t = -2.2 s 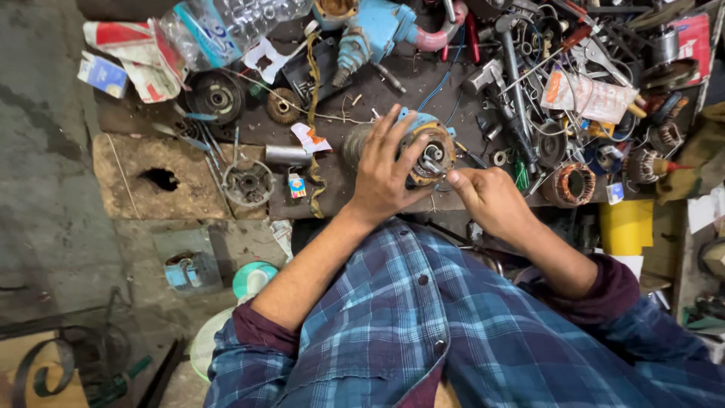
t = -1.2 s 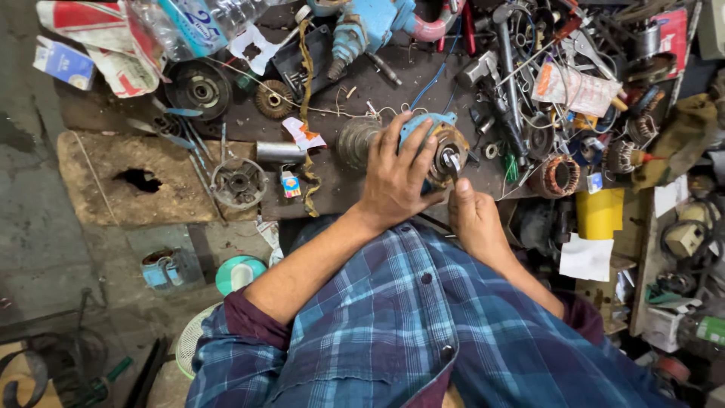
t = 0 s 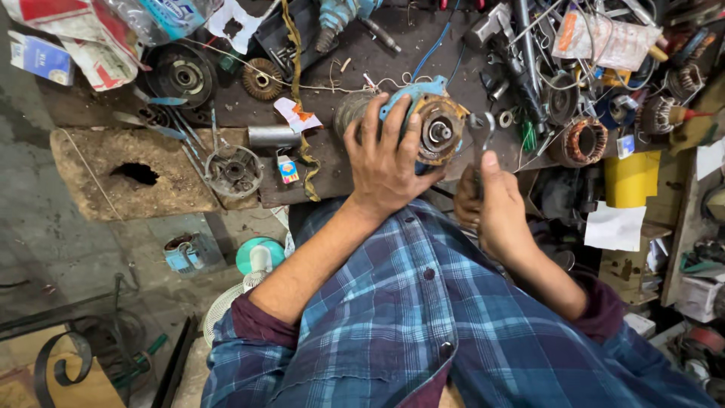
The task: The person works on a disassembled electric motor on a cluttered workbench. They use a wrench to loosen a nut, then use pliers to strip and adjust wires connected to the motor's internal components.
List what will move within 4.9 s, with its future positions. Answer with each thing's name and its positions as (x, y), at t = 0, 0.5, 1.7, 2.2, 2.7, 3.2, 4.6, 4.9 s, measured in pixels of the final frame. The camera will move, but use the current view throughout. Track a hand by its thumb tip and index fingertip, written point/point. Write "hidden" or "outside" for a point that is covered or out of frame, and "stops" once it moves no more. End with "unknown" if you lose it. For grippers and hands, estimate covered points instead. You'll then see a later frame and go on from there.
motor rotor assembly with blue rusty housing: (416, 125) (416, 129) (423, 137) (418, 134) (421, 121) (431, 119) (433, 116) (440, 108)
silver open-ended wrench: (481, 161) (465, 168) (469, 174) (465, 166) (456, 160) (459, 162) (478, 71) (484, 67)
left hand: (447, 163)/(418, 114) (452, 165)/(416, 120) (454, 163)/(413, 116) (450, 160)/(410, 118) (446, 162)/(416, 124) (442, 158)/(419, 126) (435, 123)/(391, 87) (439, 119)/(401, 77)
right hand: (498, 154)/(482, 194) (471, 160)/(469, 202) (456, 173)/(489, 194) (455, 167)/(482, 190) (454, 153)/(459, 173) (458, 154)/(470, 177) (449, 122)/(461, 99) (457, 123)/(472, 105)

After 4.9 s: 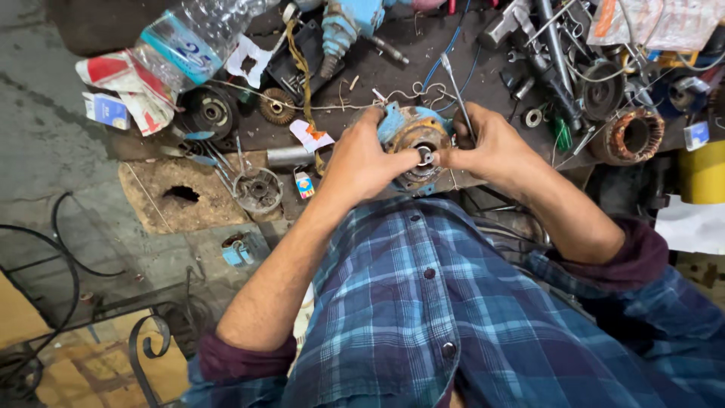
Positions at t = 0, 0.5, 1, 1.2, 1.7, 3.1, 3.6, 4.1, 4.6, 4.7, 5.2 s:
motor rotor assembly with blue rusty housing: (410, 147) (387, 137) (387, 137) (387, 137) (387, 137) (387, 137) (387, 137) (387, 137) (387, 137) (387, 137) (397, 149)
silver open-ended wrench: (460, 100) (490, 88) (480, 80) stops
dark metal tube: (522, 87) (522, 87) (522, 87) (522, 87) (522, 87) (501, 84) (497, 93) (547, 134) (360, 261) (394, 244) (501, 158)
left hand: (414, 155)/(381, 112) (301, 176)/(274, 160) (326, 200)/(298, 189) (326, 204)/(304, 190) (347, 190)/(343, 182) (382, 209)/(368, 211) (361, 209)/(347, 204) (273, 266)/(267, 249) (308, 304)/(307, 278) (339, 287)/(330, 263) (399, 201)/(368, 99)
right hand: (435, 156)/(453, 134) (480, 108)/(497, 105) (459, 140)/(476, 121) (450, 170)/(463, 152) (463, 209)/(475, 198) (521, 91)/(521, 75) (498, 98)/(507, 93) (547, 163)/(555, 153) (320, 310)/(330, 264) (358, 281)/(363, 242) (586, 149)/(536, 166)

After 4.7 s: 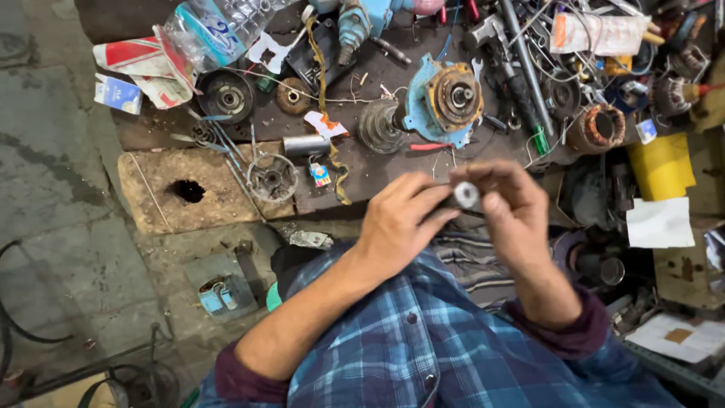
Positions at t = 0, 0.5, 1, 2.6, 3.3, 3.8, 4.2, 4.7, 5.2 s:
motor rotor assembly with blue rusty housing: (433, 104) (453, 120) (468, 132) (457, 130) (460, 124) (460, 120) (454, 120) (457, 123) (462, 123)
dark metal tube: (462, 198) (546, 81) (520, 43) (523, 130) (581, 96) (548, 80) (519, 80) (502, 60) (504, 87)
left hand: (453, 213)/(447, 191) (499, 134)/(486, 47) (496, 139)/(493, 62) (487, 140)/(470, 62) (494, 135)/(462, 68) (494, 121)/(459, 67) (481, 108)/(455, 65) (491, 109)/(466, 63) (476, 119)/(481, 52)
right hand: (473, 203)/(469, 174) (652, 65)/(610, 88) (600, 63)/(576, 96) (591, 145)/(579, 166) (691, 106)/(658, 132) (608, 75)/(591, 107) (619, 96)/(591, 110) (593, 69)/(561, 110) (621, 64)/(576, 107)

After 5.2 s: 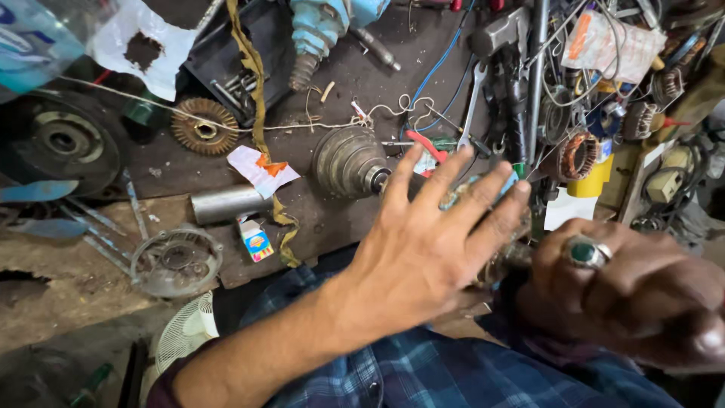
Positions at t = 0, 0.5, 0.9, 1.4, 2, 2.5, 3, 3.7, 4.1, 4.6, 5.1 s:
motor rotor assembly with blue rusty housing: (453, 211) (447, 202) (440, 212) (446, 213) (438, 219) (447, 227) (441, 220) (442, 239) (439, 225) (444, 247) (446, 239)
dark metal tube: (544, 272) (535, 281) (526, 266) (541, 269) (548, 268) (567, 348) (577, 295) (615, 314) (524, 244) (528, 245) (519, 255)
left hand: (482, 267)/(523, 191) (480, 247)/(500, 200) (478, 251)/(483, 199) (469, 271)/(474, 189) (471, 272)/(472, 186) (484, 276)/(491, 196) (498, 267)/(516, 229) (481, 275)/(499, 212) (467, 245)/(457, 168) (475, 283)/(478, 260) (466, 237)/(463, 226)
right hand: outside/(630, 326) (684, 349)/(616, 329) (677, 352)/(603, 308) (712, 306)/(609, 299) (683, 305)/(632, 274) outside/(619, 324) outside/(607, 297) (642, 275)/(640, 282) (501, 228)/(519, 211) (501, 237)/(517, 222) (487, 247)/(504, 235)

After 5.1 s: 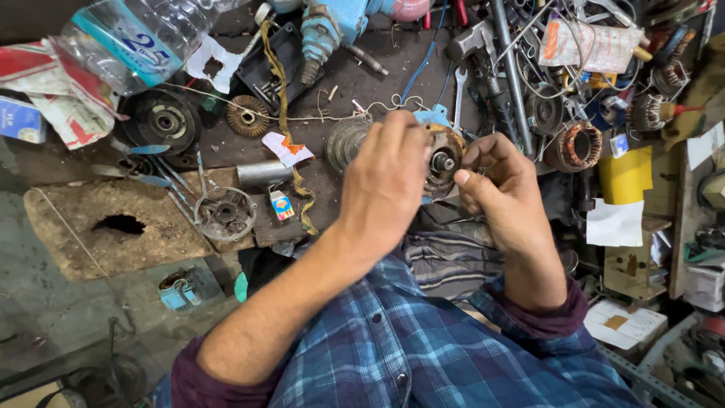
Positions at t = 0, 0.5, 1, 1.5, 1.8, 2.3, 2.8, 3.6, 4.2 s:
motor rotor assembly with blue rusty housing: (415, 154) (412, 153) (414, 155) (414, 153) (417, 152) (420, 153) (415, 148) (410, 134) (419, 128)
dark metal tube: (485, 176) (478, 181) (500, 194) (492, 192) (491, 195) (498, 189) (484, 157) (476, 153) (485, 161)
left hand: (429, 151)/(425, 141) (432, 171)/(433, 147) (413, 141)/(409, 131) (425, 175)/(426, 165) (428, 158)/(428, 143) (422, 149)/(394, 111) (437, 167)/(399, 111) (430, 155)/(393, 93) (437, 152)/(409, 88)
right hand: (458, 174)/(471, 163) (452, 180)/(465, 166) (477, 188)/(489, 177) (466, 188)/(478, 176) (464, 191)/(477, 179) (465, 175)/(479, 169) (457, 167)/(468, 127) (454, 184)/(453, 146) (452, 178)/(455, 147)

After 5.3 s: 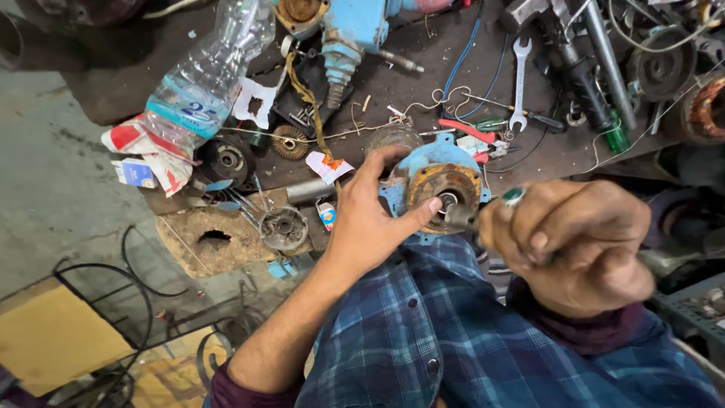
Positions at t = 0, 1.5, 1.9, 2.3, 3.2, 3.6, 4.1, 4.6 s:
motor rotor assembly with blue rusty housing: (431, 184) (401, 216) (397, 212) (392, 215) (390, 206) (395, 198) (385, 205) (387, 198)
dark metal tube: (498, 227) (454, 209) (456, 207) (457, 204) (444, 221) (451, 209) (478, 196) (493, 178)
left hand: (436, 204)/(404, 151) (412, 219)/(399, 176) (413, 217)/(400, 173) (415, 220)/(407, 174) (420, 208)/(407, 170) (428, 200)/(411, 159) (421, 217)/(404, 174) (429, 214)/(404, 172)
right hand: (631, 268)/(552, 255) (452, 223)/(457, 200) (471, 227)/(447, 197) (470, 216)/(439, 192) (445, 233)/(429, 205) (443, 227)/(463, 205) (456, 216)/(484, 188) (468, 196)/(500, 171)

